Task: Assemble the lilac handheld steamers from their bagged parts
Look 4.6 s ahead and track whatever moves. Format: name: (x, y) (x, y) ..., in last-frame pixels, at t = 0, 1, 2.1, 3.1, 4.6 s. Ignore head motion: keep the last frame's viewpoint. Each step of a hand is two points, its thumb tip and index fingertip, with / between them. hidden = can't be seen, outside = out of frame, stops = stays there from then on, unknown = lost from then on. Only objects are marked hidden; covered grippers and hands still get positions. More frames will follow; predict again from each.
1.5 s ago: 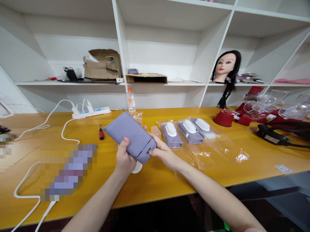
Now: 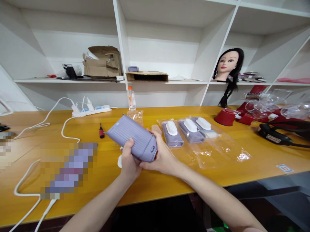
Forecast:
lilac steamer body: (127, 135) (126, 132) (150, 126) (167, 127) (166, 128)
left hand: (132, 137)/(138, 128) (129, 132)/(136, 123) (149, 148)/(138, 120) (152, 148)/(151, 127) (148, 150)/(149, 130)
right hand: (141, 166)/(148, 131) (142, 160)/(147, 130) (154, 137)/(160, 122) (169, 126)/(168, 124) (166, 129)/(167, 125)

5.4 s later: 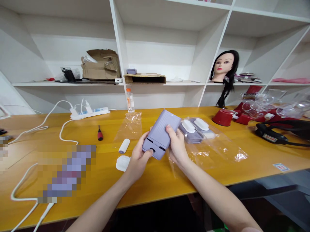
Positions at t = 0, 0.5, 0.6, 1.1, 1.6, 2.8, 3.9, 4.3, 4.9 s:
lilac steamer end cap: (154, 150) (153, 148) (154, 147) (155, 144) (152, 147) (155, 144) (157, 145) (158, 145) (156, 144)
left hand: (151, 149)/(150, 132) (150, 147)/(149, 132) (153, 147)/(149, 131) (159, 151)/(150, 133) (151, 147)/(148, 133) (158, 154)/(153, 140) (150, 150)/(157, 144) (152, 151)/(159, 147) (155, 149)/(151, 132)
right hand: (169, 124)/(166, 123) (167, 124)/(164, 124) (167, 124)/(164, 124) (165, 123)/(162, 128) (165, 123)/(162, 124) (167, 124)/(162, 127) (168, 123)/(165, 126) (169, 122)/(167, 124) (168, 122)/(166, 124)

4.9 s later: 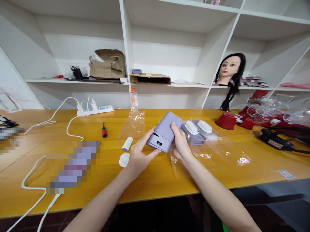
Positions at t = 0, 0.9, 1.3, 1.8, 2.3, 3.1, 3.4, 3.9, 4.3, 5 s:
lilac steamer body: (169, 128) (167, 128) (167, 128) (166, 128) (163, 128) (163, 130) (163, 131) (163, 130) (158, 127) (166, 129)
lilac steamer end cap: (159, 143) (152, 144) (152, 143) (151, 142) (146, 142) (147, 145) (147, 145) (146, 144) (144, 150) (152, 144)
left hand: (158, 148)/(155, 131) (152, 146)/(145, 125) (149, 143)/(150, 130) (160, 151)/(148, 127) (155, 150)/(145, 127) (155, 151)/(146, 129) (157, 149)/(144, 129) (156, 149)/(147, 128) (143, 137)/(156, 137) (163, 155)/(146, 131)
right hand: (172, 122)/(169, 124) (170, 128)/(170, 124) (171, 129)/(171, 122) (170, 126)/(167, 126) (166, 129)/(164, 128) (164, 133)/(164, 129) (165, 135)/(166, 130) (164, 134)/(165, 129) (167, 128)/(167, 121) (169, 125)/(169, 125)

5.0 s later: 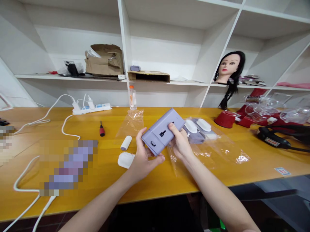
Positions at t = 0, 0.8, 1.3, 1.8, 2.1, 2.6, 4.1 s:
left hand: (163, 154)/(146, 130) (162, 152)/(147, 130) (150, 146)/(149, 130) (148, 147)/(148, 131) (152, 146)/(149, 129) (159, 154)/(146, 129) (150, 144)/(150, 128)
right hand: (169, 123)/(169, 124) (167, 126)/(168, 125) (169, 125)/(171, 123) (165, 128)/(170, 125) (169, 125)/(172, 123) (168, 126)/(168, 125) (170, 124)/(171, 123)

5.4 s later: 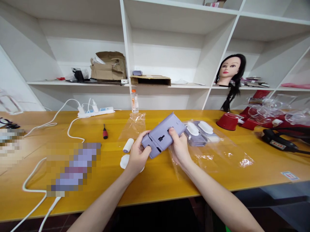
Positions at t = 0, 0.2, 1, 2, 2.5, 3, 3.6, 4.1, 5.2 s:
lilac steamer body: (166, 132) (166, 132) (167, 132) (168, 132) (172, 128) (173, 128) (169, 130) (171, 130) (169, 132)
left hand: (148, 147)/(151, 132) (147, 147)/(149, 133) (159, 153)/(149, 130) (160, 153)/(150, 131) (158, 151)/(146, 131) (145, 137)/(155, 142) (145, 135)/(160, 142) (144, 134)/(158, 140) (155, 147)/(148, 137)
right hand: (170, 128)/(171, 127) (169, 128)/(170, 127) (171, 127)/(168, 127) (172, 127)/(171, 127) (178, 124)/(176, 124) (179, 128)/(178, 124) (175, 126)/(173, 127) (177, 127)/(177, 126) (174, 131)/(175, 129)

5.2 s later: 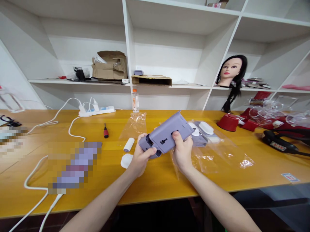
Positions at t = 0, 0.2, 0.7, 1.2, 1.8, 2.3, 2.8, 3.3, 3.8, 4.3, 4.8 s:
lilac steamer end cap: (148, 147) (147, 148) (148, 149) (148, 147) (152, 144) (151, 144) (149, 145) (152, 144) (152, 143) (145, 140) (137, 137)
left hand: (155, 147)/(149, 137) (155, 148)/(146, 139) (163, 156)/(148, 138) (161, 154)/(148, 138) (154, 144)/(149, 133) (152, 145)/(148, 134) (152, 146)/(148, 135) (152, 144)/(146, 130) (156, 149)/(149, 132) (149, 149)/(146, 131) (146, 148)/(139, 131)
right hand: (175, 131)/(176, 129) (174, 132)/(174, 130) (173, 132)/(175, 130) (172, 131)/(172, 130) (176, 128)/(176, 127) (177, 126)/(177, 126) (174, 127)/(174, 127) (171, 126)/(167, 128) (172, 126)/(166, 129) (174, 136)/(177, 131) (171, 145)/(176, 131)

